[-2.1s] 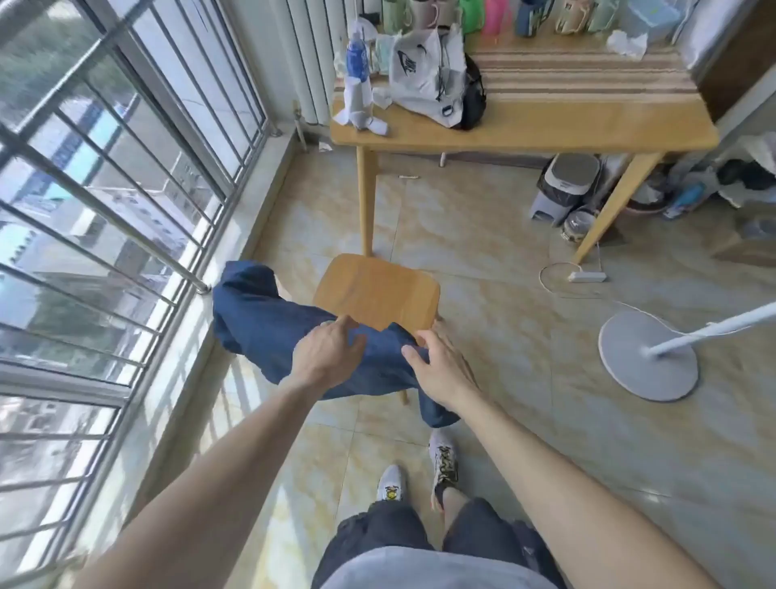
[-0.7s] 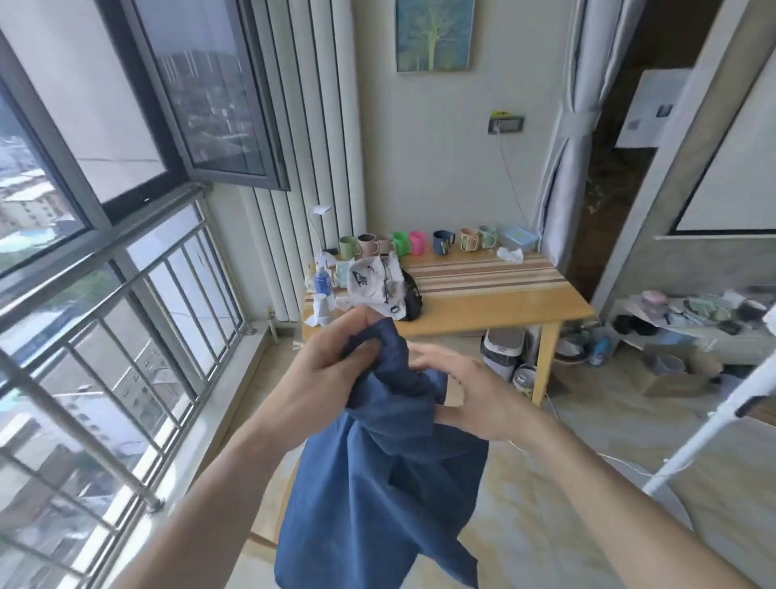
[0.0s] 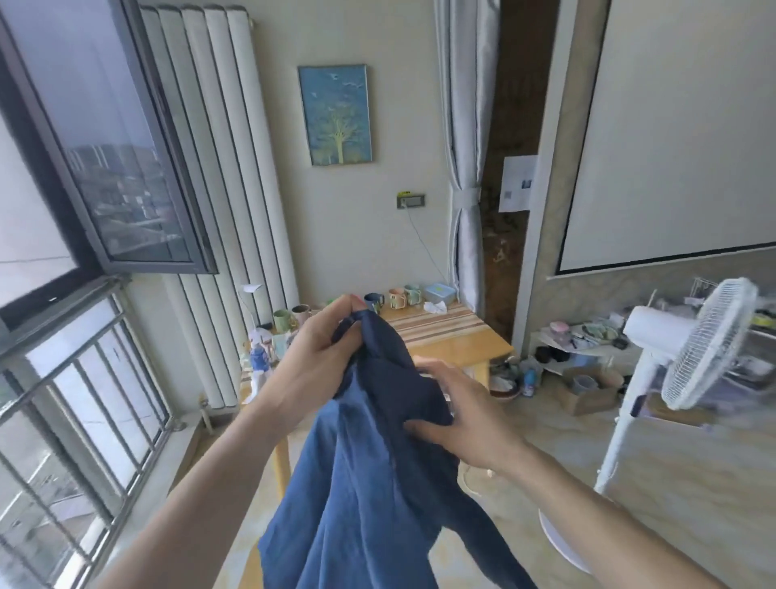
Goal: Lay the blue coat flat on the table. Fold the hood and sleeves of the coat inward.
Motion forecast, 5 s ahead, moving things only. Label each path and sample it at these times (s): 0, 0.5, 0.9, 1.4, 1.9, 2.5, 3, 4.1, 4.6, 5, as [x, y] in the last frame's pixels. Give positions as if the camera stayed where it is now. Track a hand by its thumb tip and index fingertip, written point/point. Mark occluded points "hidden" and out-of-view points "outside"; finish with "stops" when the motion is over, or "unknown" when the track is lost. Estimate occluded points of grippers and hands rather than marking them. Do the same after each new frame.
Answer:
blue hooded coat: [370, 468] [546, 414] [590, 362] [596, 310] [514, 285] [452, 277] [436, 300] [428, 339] [419, 329] [415, 318]
left hand: [357, 327]/[369, 334] [549, 353]/[524, 280] [526, 248]/[528, 278] [491, 217]/[505, 207] [439, 259]/[439, 251] [380, 274]/[379, 272] [359, 299]/[360, 301] [375, 348]/[375, 348] [398, 322]/[386, 317] [391, 296]/[392, 297]
right hand: [402, 425]/[402, 373] [532, 288]/[532, 310] [600, 362]/[574, 304] [653, 250]/[646, 241] [553, 221]/[545, 210] [501, 209]/[506, 211] [432, 250]/[434, 250] [479, 336]/[477, 329] [429, 310]/[423, 300] [415, 290]/[413, 288]

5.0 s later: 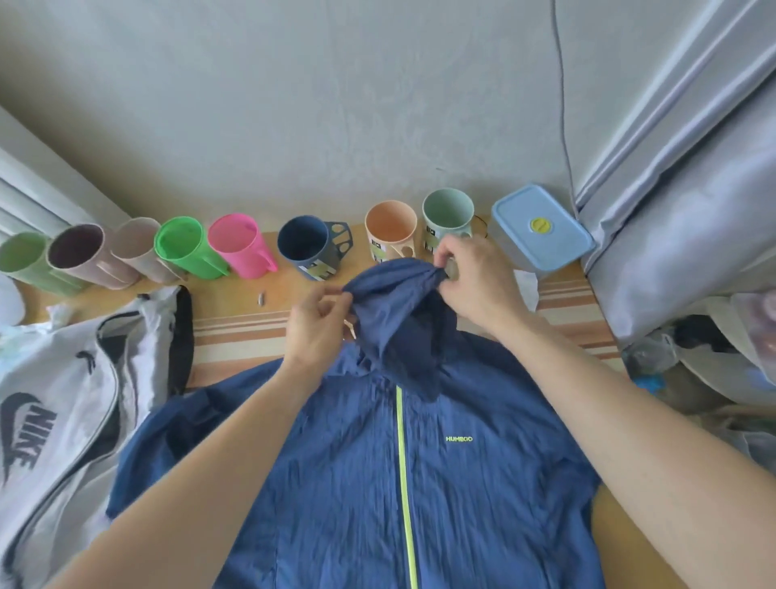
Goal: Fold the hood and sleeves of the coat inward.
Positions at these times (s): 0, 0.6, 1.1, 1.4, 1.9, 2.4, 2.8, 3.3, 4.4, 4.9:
blue hooded coat: [400, 455] [405, 444] [403, 466] [407, 479] [409, 488] [410, 495] [404, 479] [465, 460] [474, 502] [414, 526]
left hand: [345, 297]/[349, 300] [418, 270]/[385, 191] [394, 318]/[386, 311] [351, 418]/[348, 407] [329, 369]/[329, 371] [405, 428]/[406, 384] [548, 442]/[556, 402] [629, 381]/[620, 390] [510, 424]/[503, 398] [377, 443]/[344, 402]
right hand: [447, 279]/[439, 268] [440, 253]/[431, 216] [465, 350]/[452, 350] [462, 461]/[477, 468] [481, 384]/[493, 367] [430, 425]/[438, 383] [652, 474]/[671, 429] [745, 414]/[750, 417] [762, 407]/[775, 419] [501, 535]/[440, 482]

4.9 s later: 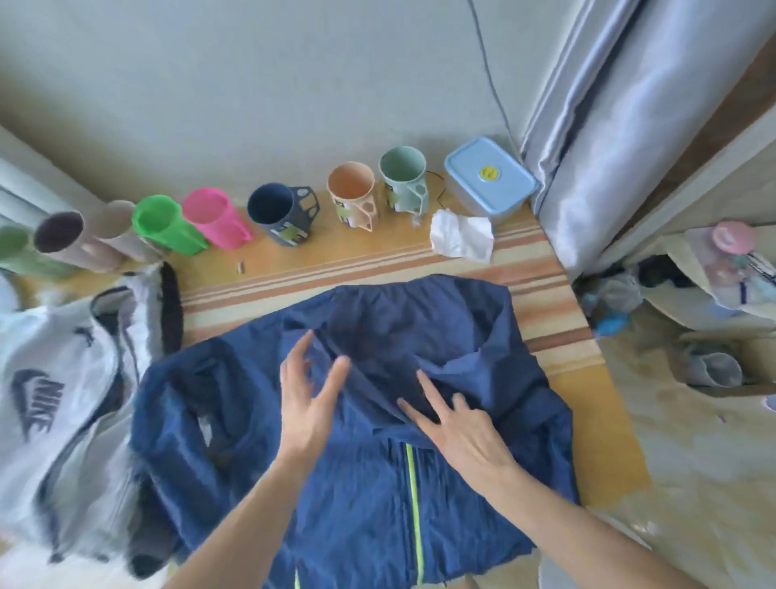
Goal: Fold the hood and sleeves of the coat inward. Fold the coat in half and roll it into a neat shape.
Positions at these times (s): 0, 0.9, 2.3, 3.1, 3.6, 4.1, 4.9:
blue hooded coat: [388, 431] [369, 431] [362, 444] [356, 476] [401, 436] [407, 435] [396, 466]
left hand: [345, 357]/[317, 333] [283, 366]/[258, 374] [138, 456]/[146, 462] [236, 365]/[241, 352] [311, 403]/[300, 367] [349, 411]/[341, 373] outside/[264, 572]
right hand: [468, 437]/[413, 402] [452, 365]/[465, 327] [190, 509]/[226, 458] [394, 373]/[408, 370] [519, 371]/[524, 350] [463, 386]/[466, 347] [528, 549]/[552, 534]

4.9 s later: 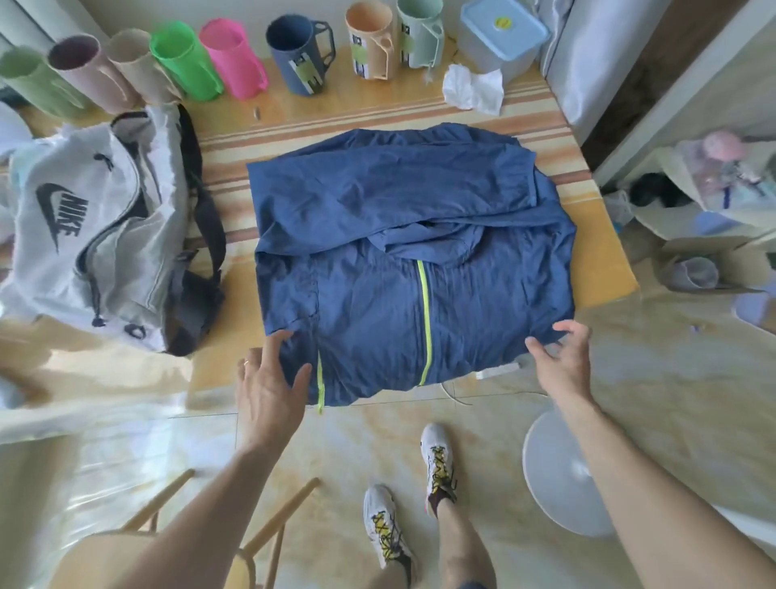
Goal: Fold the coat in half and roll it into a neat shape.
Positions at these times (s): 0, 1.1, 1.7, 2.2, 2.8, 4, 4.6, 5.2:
blue hooded coat: [412, 261] [412, 195] [419, 174] [411, 170] [408, 200] [481, 200] [485, 182] [485, 159]
left hand: [306, 368]/[293, 339] [290, 182]/[261, 180] [234, 171]/[244, 174] [268, 140]/[273, 156] [282, 192]/[271, 213] [453, 198]/[444, 180] [472, 195]/[477, 165] [443, 184]/[441, 194]
right hand: [527, 341]/[549, 329] [516, 198]/[539, 177] [546, 82]/[537, 102] [529, 123]/[530, 135] [378, 196]/[386, 165] [559, 269]/[541, 257] [499, 205]/[503, 170] [553, 230]/[542, 203]

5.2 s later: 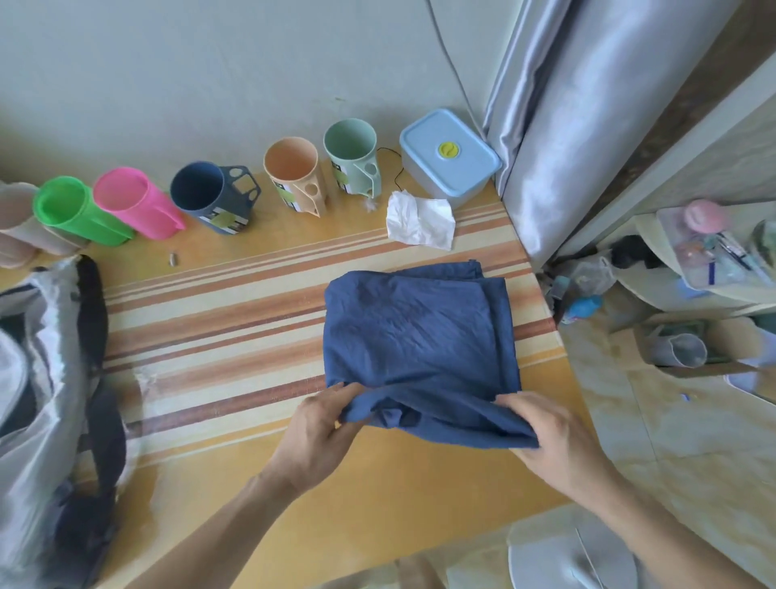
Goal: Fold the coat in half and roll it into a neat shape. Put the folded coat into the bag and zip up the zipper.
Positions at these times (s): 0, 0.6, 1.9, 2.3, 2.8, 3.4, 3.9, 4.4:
blue hooded coat: [422, 352] [407, 306] [443, 304] [445, 309] [300, 363] outside outside outside
light grey Nike bag: [42, 413] [42, 413] [42, 413] [42, 413] [42, 413] [125, 412] [107, 422] [96, 417]
left hand: [367, 406]/[368, 409] [380, 327]/[380, 298] [420, 306]/[437, 290] [437, 307]/[426, 271] [289, 367]/[293, 343] outside outside outside
right hand: [505, 436]/[490, 410] [437, 274]/[454, 246] [461, 301]/[453, 277] [460, 310]/[461, 278] [312, 367]/[326, 295] outside outside outside

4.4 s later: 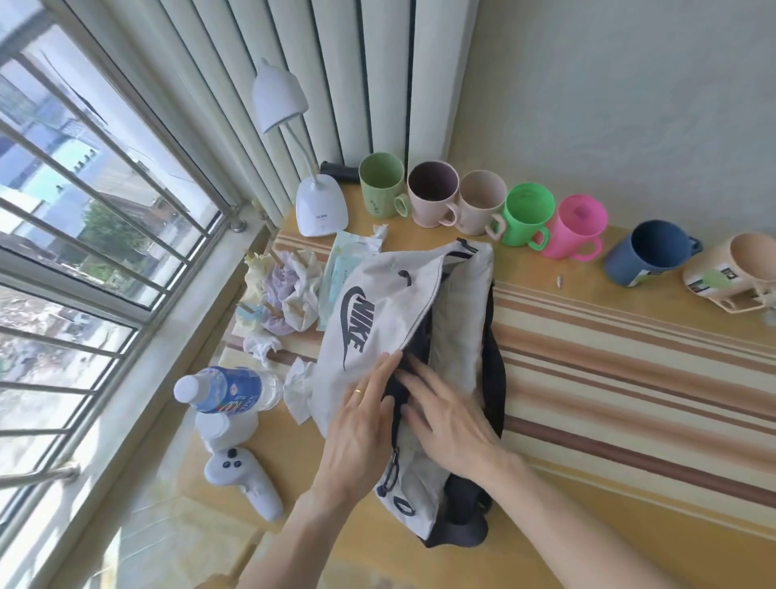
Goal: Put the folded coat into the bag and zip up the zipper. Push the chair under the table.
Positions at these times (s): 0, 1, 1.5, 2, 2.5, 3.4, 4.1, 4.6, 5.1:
left hand: [389, 399]/[394, 352] [399, 458]/[385, 455] [395, 471]/[381, 486] [389, 477]/[373, 492] [408, 441]/[409, 402] outside unknown
right hand: [406, 403]/[400, 369] [414, 458]/[391, 451] [427, 344]/[432, 349] [459, 256]/[462, 258] [421, 365]/[428, 318] outside unknown

